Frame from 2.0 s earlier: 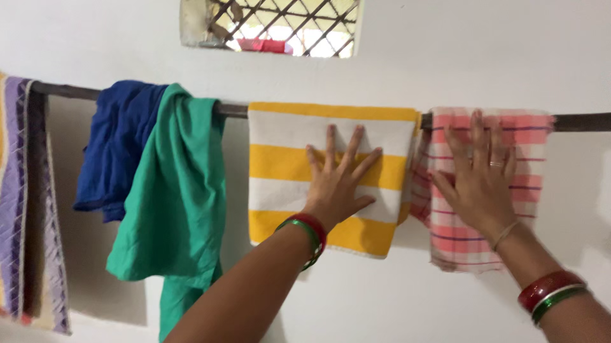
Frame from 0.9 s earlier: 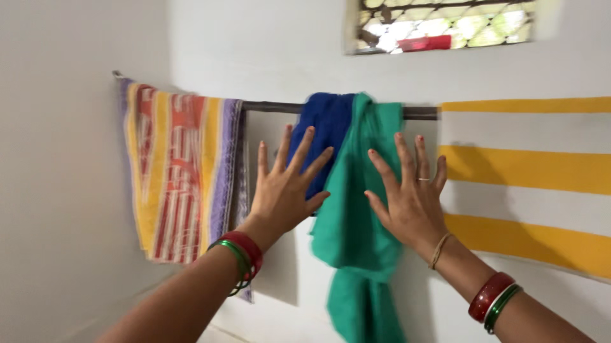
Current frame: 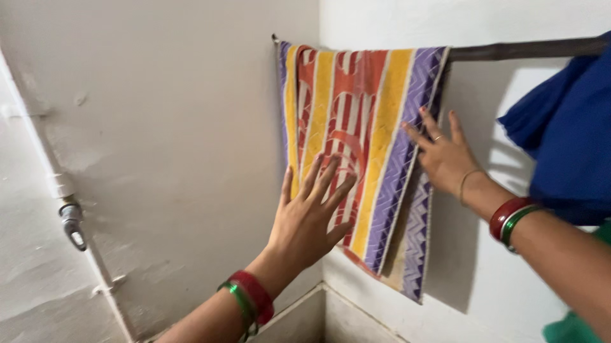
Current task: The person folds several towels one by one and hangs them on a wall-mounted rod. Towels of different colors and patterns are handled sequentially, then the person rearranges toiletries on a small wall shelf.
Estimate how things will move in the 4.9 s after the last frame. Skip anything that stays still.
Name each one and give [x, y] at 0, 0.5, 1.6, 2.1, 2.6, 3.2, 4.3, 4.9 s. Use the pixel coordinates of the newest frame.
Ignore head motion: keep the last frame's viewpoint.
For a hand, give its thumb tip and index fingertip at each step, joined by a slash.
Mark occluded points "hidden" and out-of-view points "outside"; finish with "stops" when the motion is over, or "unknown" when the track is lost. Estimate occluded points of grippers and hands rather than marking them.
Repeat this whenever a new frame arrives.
purple, yellow and red patterned towel: [358, 152] [367, 154] [345, 197] [333, 259] [342, 322] outside outside outside
left hand: [352, 225]/[353, 175] [326, 223]/[321, 182] [207, 312]/[209, 299] outside outside outside outside outside
right hand: [438, 170]/[441, 173] [385, 133]/[381, 131] [308, 305]/[313, 288] outside [383, 292]/[372, 295] outside outside outside

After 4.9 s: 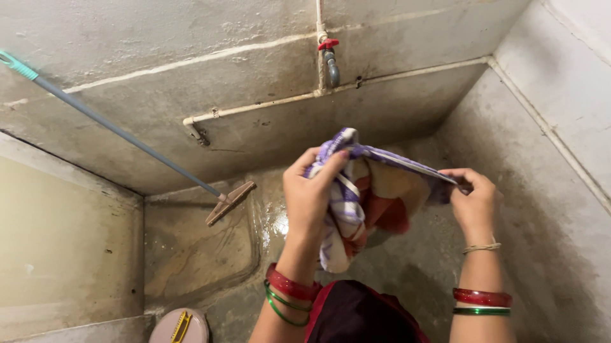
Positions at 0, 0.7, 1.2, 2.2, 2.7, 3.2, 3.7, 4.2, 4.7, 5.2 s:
purple, yellow and red patterned towel: [372, 195] [387, 220] [384, 216] [359, 223] [368, 232] [371, 233] [378, 222] [407, 224] [418, 221] [424, 206]
left hand: [343, 155]/[345, 151] [375, 188]/[367, 180] [332, 177]/[334, 161] [354, 176]/[362, 143] [378, 182]/[366, 174] [387, 186]/[381, 183] [393, 198]/[379, 193] [385, 203]/[383, 195] [368, 210]/[361, 177] [343, 177]/[341, 170]
right hand: [452, 185]/[443, 171] [384, 188]/[395, 180] [422, 170]/[422, 163] [369, 182]/[369, 174] [382, 184]/[376, 173] [393, 188]/[389, 177] [413, 176]/[407, 171] [474, 164]/[492, 163] [489, 164]/[510, 164] [528, 163]/[552, 165]

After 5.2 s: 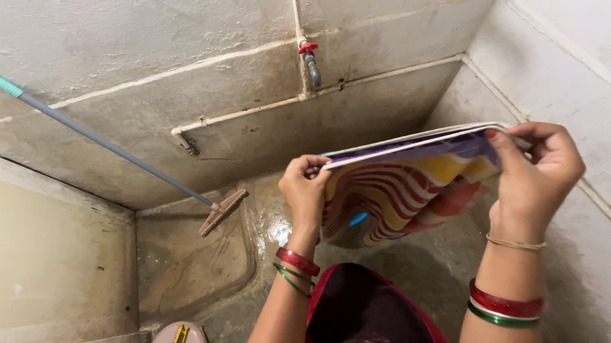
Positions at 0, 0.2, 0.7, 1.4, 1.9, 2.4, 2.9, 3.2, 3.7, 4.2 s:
purple, yellow and red patterned towel: [401, 186] [393, 188] [365, 207] [394, 181] [368, 189] [353, 208] [376, 197] [388, 191] [364, 206] [354, 207]
left hand: [326, 166]/[323, 159] [324, 164]/[320, 154] [366, 169]/[361, 157] [329, 192]/[336, 174] [327, 156]/[320, 159] [350, 165]/[349, 156] [337, 177]/[333, 167] [346, 166]/[341, 151] [364, 178]/[369, 156] [353, 175]/[354, 152]
right hand: [490, 136]/[509, 136] [464, 148]/[484, 143] [375, 177]/[369, 158] [433, 130]/[435, 123] [417, 155]/[431, 130] [381, 174]/[377, 164] [401, 167]/[402, 154] [412, 157]/[422, 136] [382, 163]/[375, 152] [367, 169]/[355, 150]

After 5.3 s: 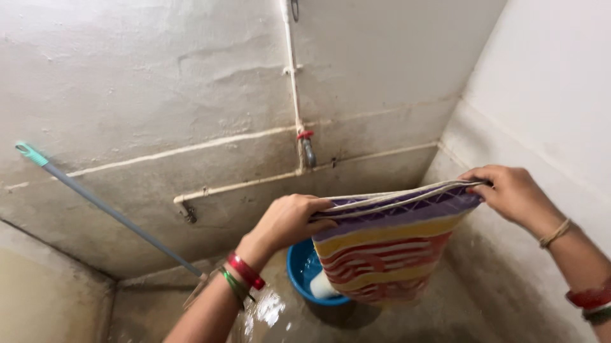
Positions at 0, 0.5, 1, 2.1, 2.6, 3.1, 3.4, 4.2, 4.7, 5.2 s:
purple, yellow and red patterned towel: [387, 243] [372, 249] [353, 241] [360, 220] [366, 214] [381, 218] [427, 218] outside hidden hidden
left hand: [333, 222]/[327, 208] [303, 203]/[302, 199] [342, 182]/[335, 154] [339, 184]/[337, 167] [360, 182]/[359, 172] [374, 196]/[366, 164] [404, 199]/[397, 185] unknown
right hand: [471, 184]/[461, 175] [471, 188]/[461, 185] [369, 175]/[359, 160] [387, 150]/[378, 138] [415, 140]/[411, 130] [435, 144]/[422, 139] [476, 141]/[465, 131] outside unknown

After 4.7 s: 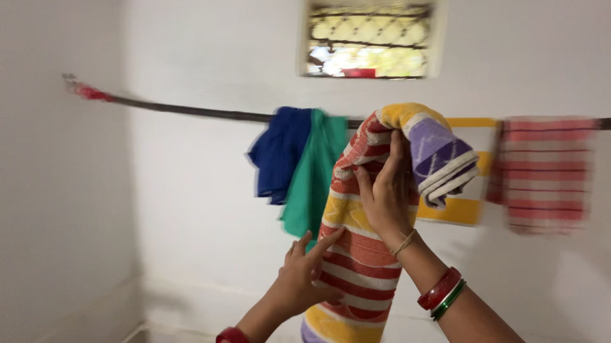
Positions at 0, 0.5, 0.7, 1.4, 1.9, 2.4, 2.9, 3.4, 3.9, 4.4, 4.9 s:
purple, yellow and red patterned towel: [368, 214] [583, 212] outside outside outside outside outside outside hidden hidden hidden
dark blue cloth: [281, 152] [281, 152] [281, 152] [281, 152] [281, 152] [281, 152] [281, 152] [281, 152] [281, 152] [275, 155] [195, 157]
left hand: [337, 298]/[340, 230] [476, 278]/[523, 239] [539, 256]/[580, 215] [543, 158]/[563, 117] [564, 150]/[577, 109] [533, 169]/[553, 127] [494, 209]/[509, 182] [376, 219]/[393, 191] [234, 201]/[250, 153] [177, 193]/[196, 153] [144, 210]/[143, 183]
right hand: [356, 170]/[396, 134] [583, 176]/outside outside [586, 96]/[603, 76] [582, 138]/[578, 112] [570, 160]/[594, 125] [527, 177]/[545, 143] [425, 188]/[434, 152] [311, 177]/[313, 152] [271, 148]/[268, 125] [192, 134]/[195, 139]

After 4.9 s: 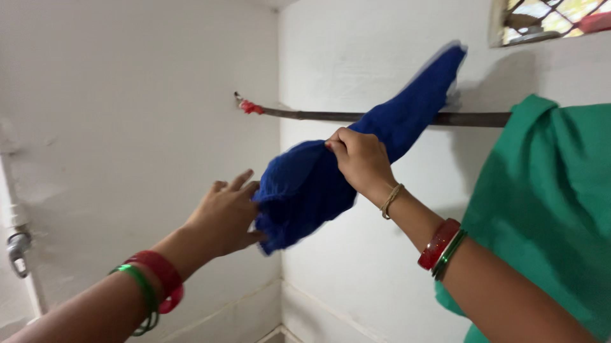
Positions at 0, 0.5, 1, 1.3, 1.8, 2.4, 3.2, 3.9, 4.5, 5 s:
dark blue cloth: [329, 171] [249, 309] outside outside outside outside outside outside outside outside
left hand: [266, 238]/[269, 201] [241, 228]/[223, 255] [166, 320]/[164, 335] outside outside outside outside outside outside outside
right hand: [327, 141]/[331, 147] [260, 213]/[261, 211] [251, 327]/[240, 320] [275, 337]/[263, 338] outside outside outside outside outside outside

